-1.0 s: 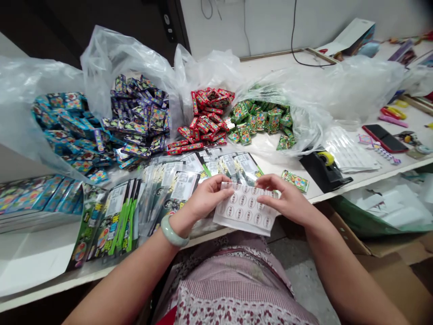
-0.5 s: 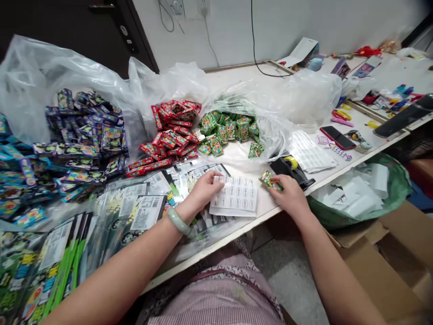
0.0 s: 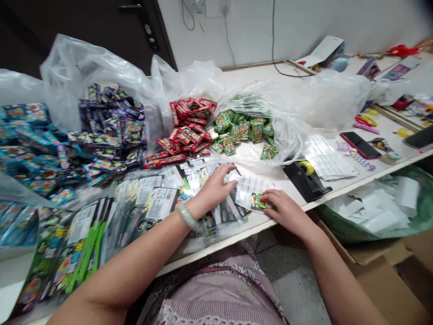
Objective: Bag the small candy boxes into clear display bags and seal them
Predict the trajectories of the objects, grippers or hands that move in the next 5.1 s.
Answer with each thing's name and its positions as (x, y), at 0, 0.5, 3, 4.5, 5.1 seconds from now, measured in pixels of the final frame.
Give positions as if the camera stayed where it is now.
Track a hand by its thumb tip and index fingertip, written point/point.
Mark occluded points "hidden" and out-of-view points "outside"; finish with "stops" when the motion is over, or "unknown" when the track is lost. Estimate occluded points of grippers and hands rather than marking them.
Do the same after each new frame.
black and green printed display bag: hidden (156, 230) (139, 235) (163, 241) (158, 263)
left hand: (235, 182)/(236, 170) (154, 247)/(152, 226) (130, 253)/(136, 236) (149, 218)/(143, 198) (137, 220)/(148, 214)
right hand: (268, 210)/(260, 203) (179, 204)/(176, 200) (128, 270)/(166, 240) (180, 212)/(182, 191) (181, 205)/(184, 208)

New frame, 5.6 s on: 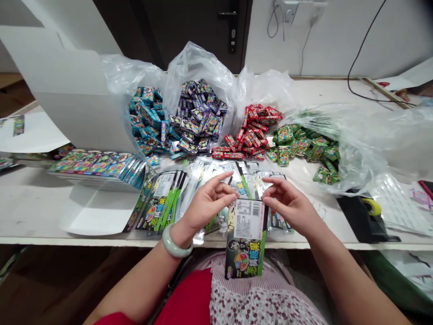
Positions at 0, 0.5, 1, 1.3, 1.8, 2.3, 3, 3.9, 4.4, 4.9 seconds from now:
black and green printed display bag: (246, 238) (244, 239) (246, 237) (244, 239) (247, 239) (242, 213) (257, 228) (251, 234) (254, 234) (218, 188)
left hand: (237, 197)/(238, 181) (242, 197)/(239, 196) (238, 207)/(242, 205) (237, 208)/(240, 207) (240, 211)/(244, 208) (230, 183)/(226, 179) (247, 196)/(244, 193) (256, 204)/(249, 201) (258, 207)/(253, 202) (194, 170)/(189, 168)
right hand: (263, 199)/(261, 186) (256, 197)/(257, 199) (259, 198)/(264, 206) (261, 210)/(260, 210) (267, 211)/(266, 209) (320, 200)/(313, 197) (333, 221)/(333, 223) (257, 195)/(259, 198) (254, 201)/(254, 199) (283, 157)/(288, 154)

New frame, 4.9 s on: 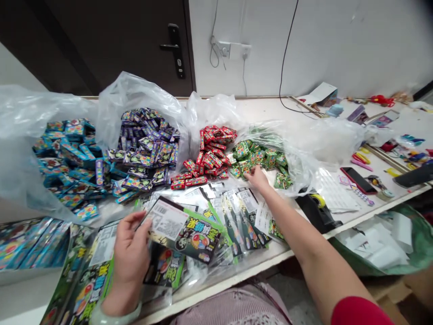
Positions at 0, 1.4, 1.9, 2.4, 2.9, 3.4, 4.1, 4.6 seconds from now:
black and green printed display bag: (183, 230) (195, 241) (189, 241) (184, 243) (172, 239) (168, 245) (179, 247) (181, 251)
green candy box: (248, 172) (231, 217) (221, 236) (212, 238) hidden hidden hidden hidden
red candy box: hidden hidden hidden hidden (215, 163) (222, 199) (224, 218) (209, 241)
left hand: (146, 219)/(141, 216) (184, 262)/(197, 220) (190, 269)/(189, 220) (189, 266)/(182, 222) (174, 259)/(167, 220) (174, 263)/(165, 223) (178, 273)/(174, 229) (183, 278)/(177, 229)
right hand: (246, 174)/(249, 170) (236, 233)/(234, 205) (229, 252)/(210, 230) (208, 258)/(199, 228) (215, 169)/(213, 163) (228, 202)/(227, 197) (230, 229)/(216, 206) (218, 249)/(196, 228)

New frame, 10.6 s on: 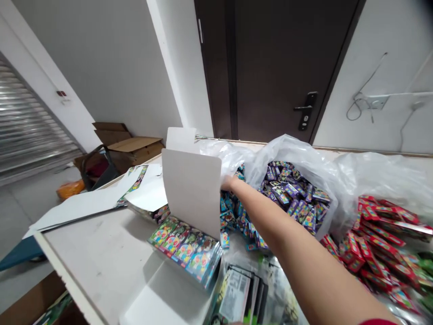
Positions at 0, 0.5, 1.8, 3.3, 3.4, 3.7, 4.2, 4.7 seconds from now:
blue candy box: hidden (241, 197) outside hidden hidden hidden hidden hidden

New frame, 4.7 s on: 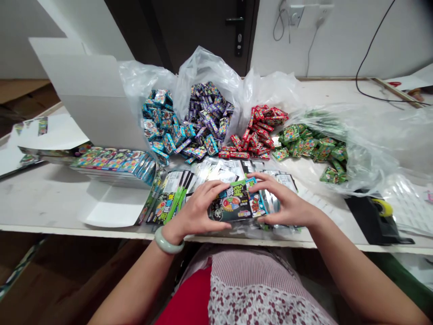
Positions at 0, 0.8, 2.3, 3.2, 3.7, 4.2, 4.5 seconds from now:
black and green printed display bag: (231, 201) (239, 224) (241, 226) (243, 231) (243, 233) (250, 226) (247, 222)
blue candy box: (258, 198) (242, 191) hidden hidden hidden hidden hidden
left hand: (229, 225)/(231, 185) (239, 205)/(234, 188) (239, 197)/(235, 195) (241, 199)/(237, 202) (235, 209)/(237, 207) (237, 201)/(239, 199) (239, 195)/(237, 194)
right hand: (258, 221)/(247, 190) (253, 201)/(246, 189) (251, 198)/(253, 195) (253, 198)/(255, 204) (258, 209)/(255, 207) (273, 203)/(268, 195) (338, 201)/(335, 200)

